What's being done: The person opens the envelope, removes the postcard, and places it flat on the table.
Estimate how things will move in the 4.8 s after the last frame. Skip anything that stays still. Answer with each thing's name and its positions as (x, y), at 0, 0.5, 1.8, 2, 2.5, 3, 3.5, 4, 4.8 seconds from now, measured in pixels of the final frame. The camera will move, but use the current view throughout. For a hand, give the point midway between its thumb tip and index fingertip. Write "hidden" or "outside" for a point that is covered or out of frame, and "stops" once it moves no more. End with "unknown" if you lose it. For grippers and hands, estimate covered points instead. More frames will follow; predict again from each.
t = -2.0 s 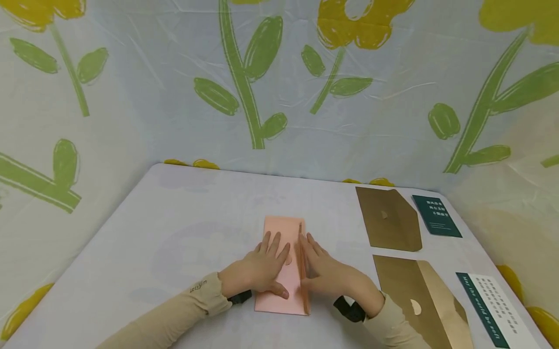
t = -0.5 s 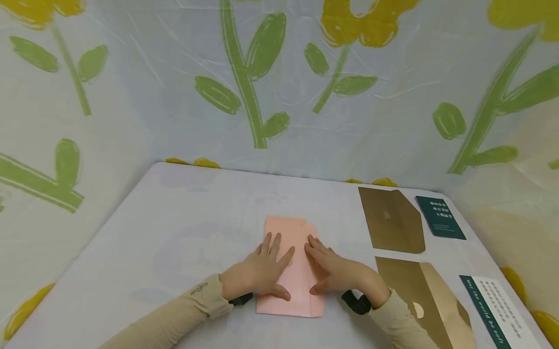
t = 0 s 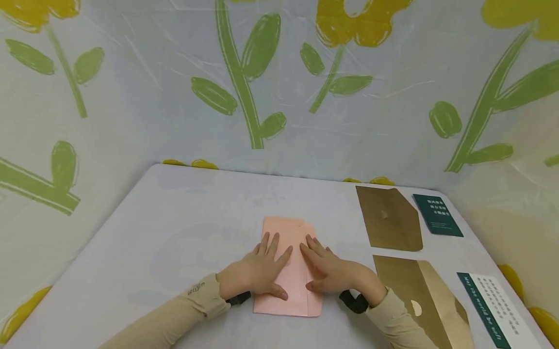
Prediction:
left hand: (292, 274) (297, 269) (309, 264) (309, 264) (309, 267) (306, 265) (303, 266) (303, 268) (305, 271)

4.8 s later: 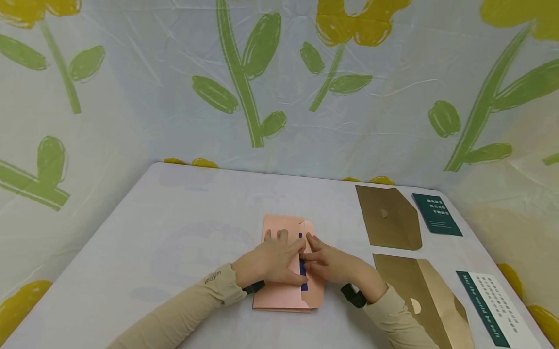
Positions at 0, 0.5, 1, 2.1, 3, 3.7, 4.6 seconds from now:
blue postcard with white text: (303, 262) (305, 264) (307, 265) (307, 267) (309, 267) (312, 268) (314, 268)

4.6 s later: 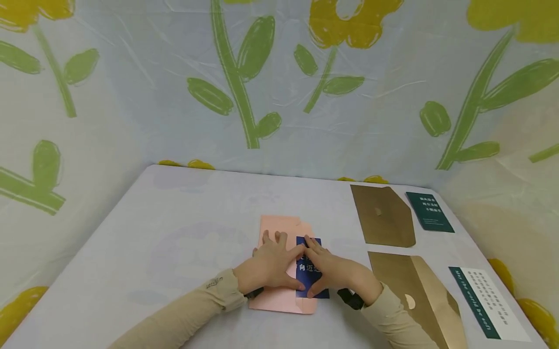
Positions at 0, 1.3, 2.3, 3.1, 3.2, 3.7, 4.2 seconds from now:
blue postcard with white text: (310, 267) (321, 267) (337, 268) (341, 270) stops
right hand: (303, 270) (319, 273) (335, 275) (340, 275) stops

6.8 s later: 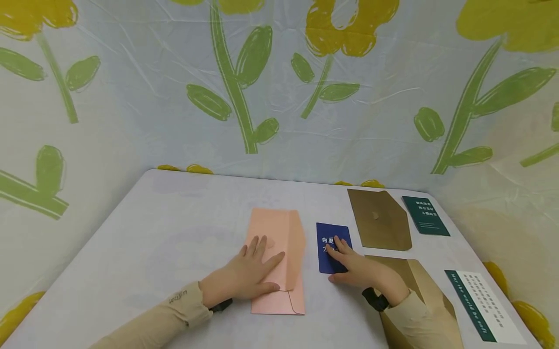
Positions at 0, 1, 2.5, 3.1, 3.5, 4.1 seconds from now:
pink envelope: (273, 246) hidden (215, 210) (187, 212) (171, 217) (149, 229)
blue postcard with white text: (335, 247) (327, 228) (311, 203) (295, 198) (284, 196) (256, 198)
right hand: (328, 265) (320, 241) (306, 212) (291, 206) (278, 197) (249, 201)

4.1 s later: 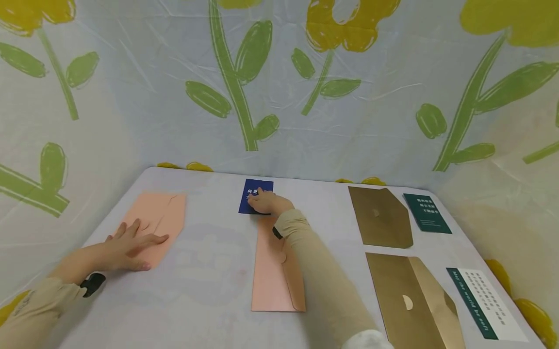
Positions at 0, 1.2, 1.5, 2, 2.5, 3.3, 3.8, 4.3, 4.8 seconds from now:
pink envelope: (148, 227) (114, 257) (106, 266) (96, 285) (88, 297) (90, 297) (89, 300) stops
blue postcard with white text: (256, 196) (204, 242) (193, 261) (174, 297) (167, 322) (168, 321) (168, 320) (168, 325) (165, 326)
left hand: (158, 253) (124, 285) (116, 297) (103, 321) (103, 334) (118, 310) (121, 316) (119, 321) (117, 324)
right hand: (249, 198) (189, 256) (176, 278) (154, 325) (154, 319) (154, 325) (155, 326) (154, 334) (153, 333)

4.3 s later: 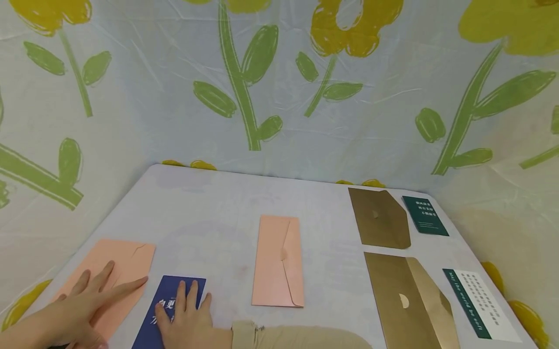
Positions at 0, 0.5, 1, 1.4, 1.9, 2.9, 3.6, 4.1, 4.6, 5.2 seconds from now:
left hand: (125, 310) (123, 313) (127, 312) (170, 273) (244, 238) (288, 262) unknown
right hand: (159, 323) (157, 322) (156, 324) (178, 291) (254, 233) (291, 260) (286, 261) (288, 258) (304, 256) (306, 273)

